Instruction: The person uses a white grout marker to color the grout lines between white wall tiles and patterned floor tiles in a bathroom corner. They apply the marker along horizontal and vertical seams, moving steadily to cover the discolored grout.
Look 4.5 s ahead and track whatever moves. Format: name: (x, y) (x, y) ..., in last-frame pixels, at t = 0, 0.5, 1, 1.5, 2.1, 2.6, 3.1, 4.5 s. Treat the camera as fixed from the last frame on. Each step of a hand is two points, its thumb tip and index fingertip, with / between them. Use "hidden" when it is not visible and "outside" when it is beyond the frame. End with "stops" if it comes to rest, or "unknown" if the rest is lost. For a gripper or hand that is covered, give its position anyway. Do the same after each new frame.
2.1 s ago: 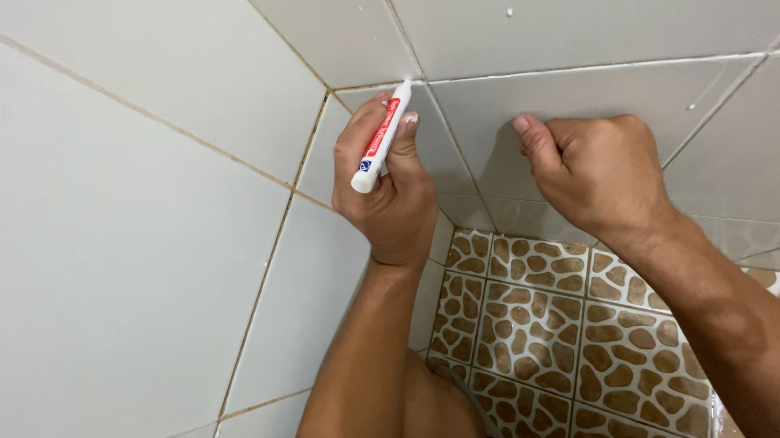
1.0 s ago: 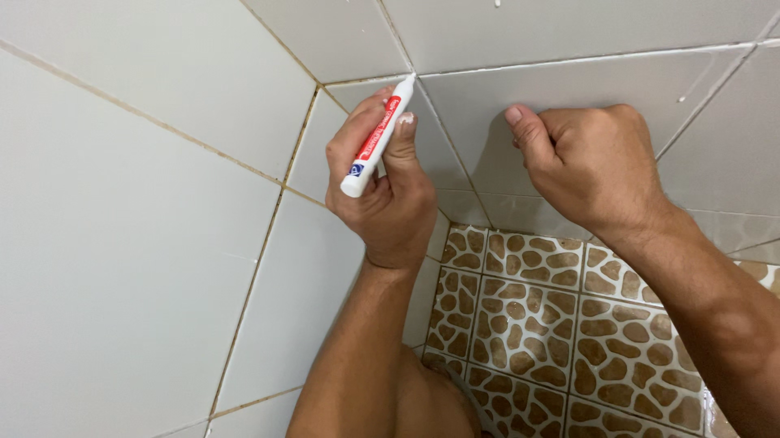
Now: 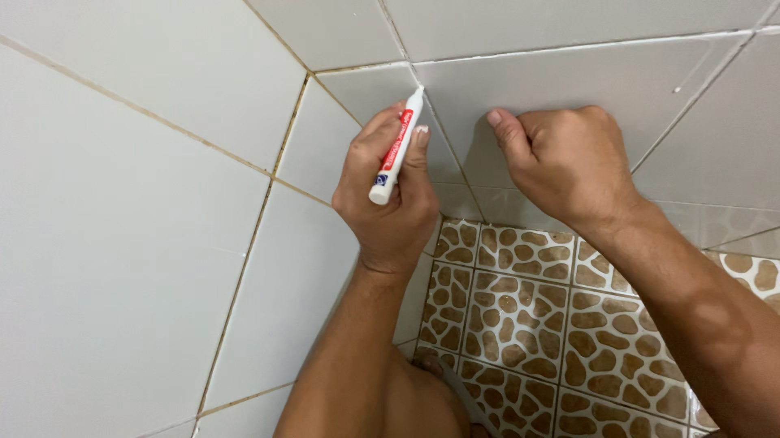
white grout marker with red label: (399, 145) (421, 160) (428, 162) (454, 175) (412, 145) (411, 149) (420, 151) (396, 143)
left hand: (420, 130)/(400, 126) (439, 147)/(424, 140) (447, 150)/(431, 141) (465, 166)/(458, 163) (433, 135)/(410, 126) (434, 135)/(410, 130) (442, 138)/(423, 134) (422, 128)/(394, 129)

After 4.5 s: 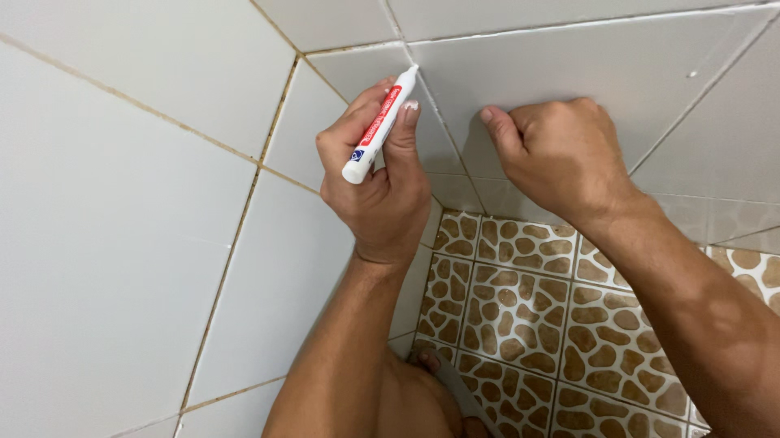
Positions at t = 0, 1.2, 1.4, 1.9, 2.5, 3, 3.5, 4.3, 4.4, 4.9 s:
white grout marker with red label: (381, 124) (414, 139) (415, 141) (422, 147) (435, 154) (444, 163) (413, 142) (451, 197) (447, 192) (451, 151)
left hand: (408, 109)/(380, 110) (438, 127)/(417, 123) (437, 128)/(417, 125) (444, 135)/(427, 133) (454, 146)/(438, 145) (460, 155)/(448, 153) (426, 122)/(415, 127) (450, 189)/(458, 188) (448, 179)/(458, 179) (445, 138)/(452, 140)
right hand: (485, 111)/(524, 171) (488, 106)/(526, 169) (486, 106)/(525, 167) (483, 103)/(520, 162) (478, 122)/(500, 153) (491, 155)/(489, 161) (485, 155)/(496, 169) (451, 177)/(460, 168) (433, 176)/(443, 167) (468, 164)/(470, 129)

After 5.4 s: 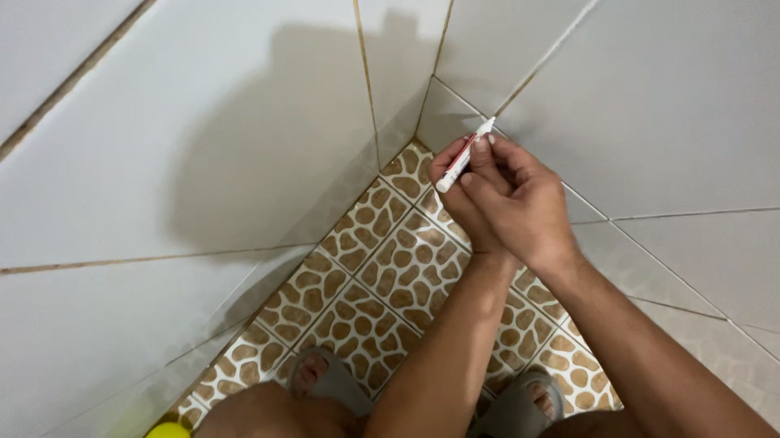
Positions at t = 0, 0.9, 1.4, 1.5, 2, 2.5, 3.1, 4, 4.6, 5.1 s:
white grout marker with red label: (466, 155) (479, 153) (478, 154) (478, 153) (481, 152) (485, 144) (489, 134) (513, 113) (496, 75) (485, 74)
left hand: (482, 142)/(477, 148) (490, 146)/(490, 144) (490, 145)/(480, 145) (489, 146)/(480, 145) (497, 142)/(486, 138) (503, 136)/(487, 134) (506, 126)/(490, 126) (536, 108)/(518, 99) (527, 66)/(506, 53) (514, 62)/(496, 55)
right hand: (469, 176)/(477, 143) (475, 176)/(484, 144) (476, 176)/(486, 144) (477, 175)/(481, 147) (480, 172)/(494, 139) (486, 168)/(500, 134) (487, 162)/(505, 122) (526, 135)/(529, 101) (496, 131)/(528, 66) (487, 128)/(518, 61)

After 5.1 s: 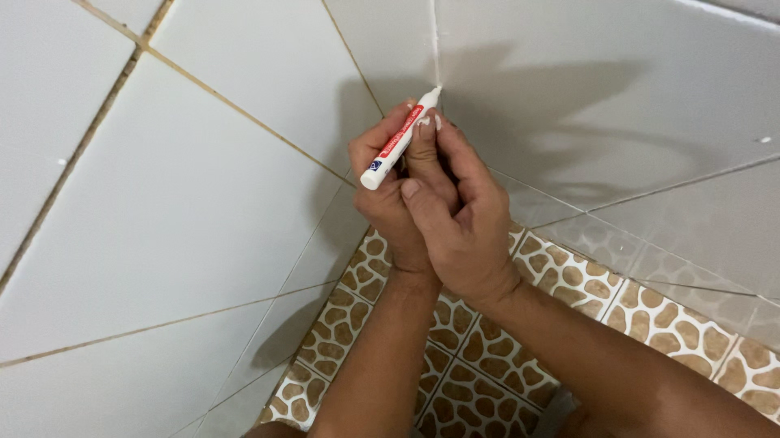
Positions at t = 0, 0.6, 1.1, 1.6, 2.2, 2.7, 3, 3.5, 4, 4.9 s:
white grout marker with red label: (400, 137) (404, 136) (411, 137) (419, 144) (423, 144) (426, 151) (423, 149) (422, 158) (421, 160) (420, 154)
left hand: (422, 121)/(408, 116) (430, 123)/(415, 121) (435, 130)/(419, 121) (442, 128)/(424, 122) (445, 133)/(429, 125) (448, 139)/(433, 130) (444, 140)/(429, 130) (439, 152)/(427, 145) (438, 156)/(426, 148) (437, 146)/(424, 135)
right hand: (416, 187)/(433, 115) (422, 184)/(436, 113) (426, 180)/(442, 115) (432, 182)/(445, 122) (437, 166)/(435, 123) (438, 156)/(430, 131) (436, 156)/(431, 129) (431, 161)/(422, 148) (430, 161)/(420, 152) (427, 156)/(418, 140)

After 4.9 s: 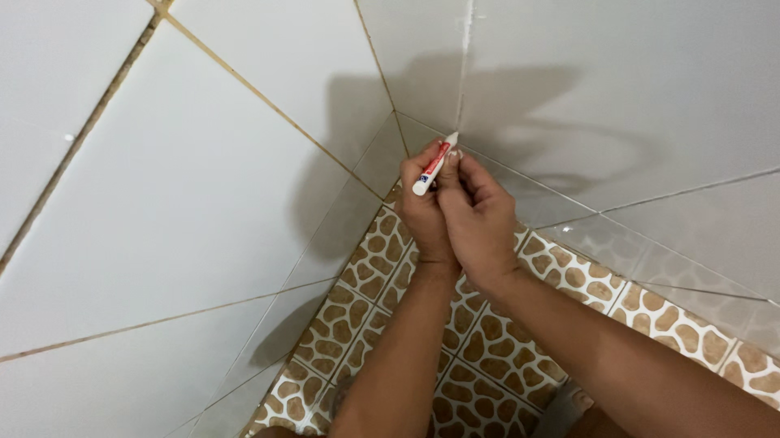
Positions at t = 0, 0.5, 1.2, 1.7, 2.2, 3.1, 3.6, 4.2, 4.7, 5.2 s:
white grout marker with red label: (435, 163) (436, 152) (422, 142) (417, 117) (400, 106) (439, 131) (432, 149) (495, 203) (518, 216) (479, 228)
left hand: (451, 155)/(439, 146) (456, 147)/(440, 136) (445, 134)/(426, 127) (441, 123)/(423, 115) (429, 100)/(411, 103) (457, 129)/(436, 128) (448, 146)/(427, 140) (510, 210)/(494, 190) (532, 239)/(522, 205) (488, 235)/(471, 222)
right hand: (443, 164)/(433, 150) (447, 166)/(447, 132) (437, 173)/(445, 118) (439, 156)/(447, 106) (415, 166)/(444, 104) (454, 198)/(469, 143) (444, 211)/(484, 143) (508, 254)/(505, 196) (535, 274)/(551, 219) (527, 311)/(524, 249)

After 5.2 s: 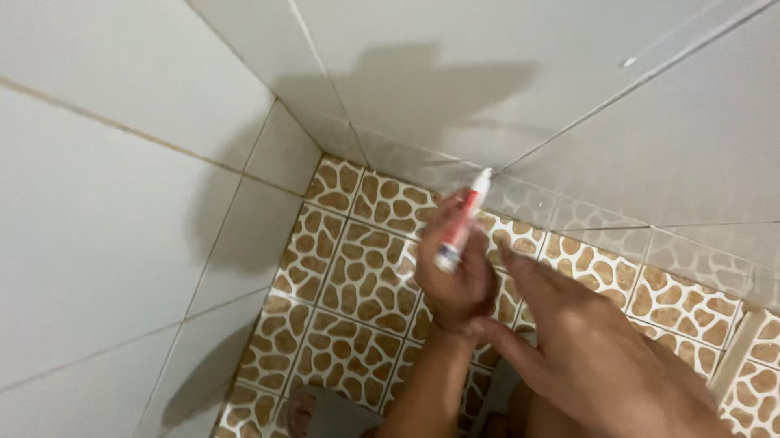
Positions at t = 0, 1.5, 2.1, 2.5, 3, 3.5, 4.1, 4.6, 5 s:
white grout marker with red label: (464, 220) (492, 226) (504, 221) (506, 222) (503, 221) (504, 226) (501, 233) stops
left hand: (474, 231)/(457, 211) (507, 235)/(494, 221) (513, 233)/(497, 227) (518, 234)/(503, 221) (520, 235)/(502, 220) (511, 231)/(499, 223) (514, 245)/(496, 230) (524, 252)/(508, 237) (521, 246)/(501, 224)
right hand: (496, 324)/(506, 249) (490, 283)/(495, 217) (497, 276)/(504, 218) (504, 268)/(505, 218) (499, 266)/(503, 223) (513, 347)/(491, 294) (438, 333)/(450, 328) (446, 322)/(477, 237) (446, 311)/(479, 216)

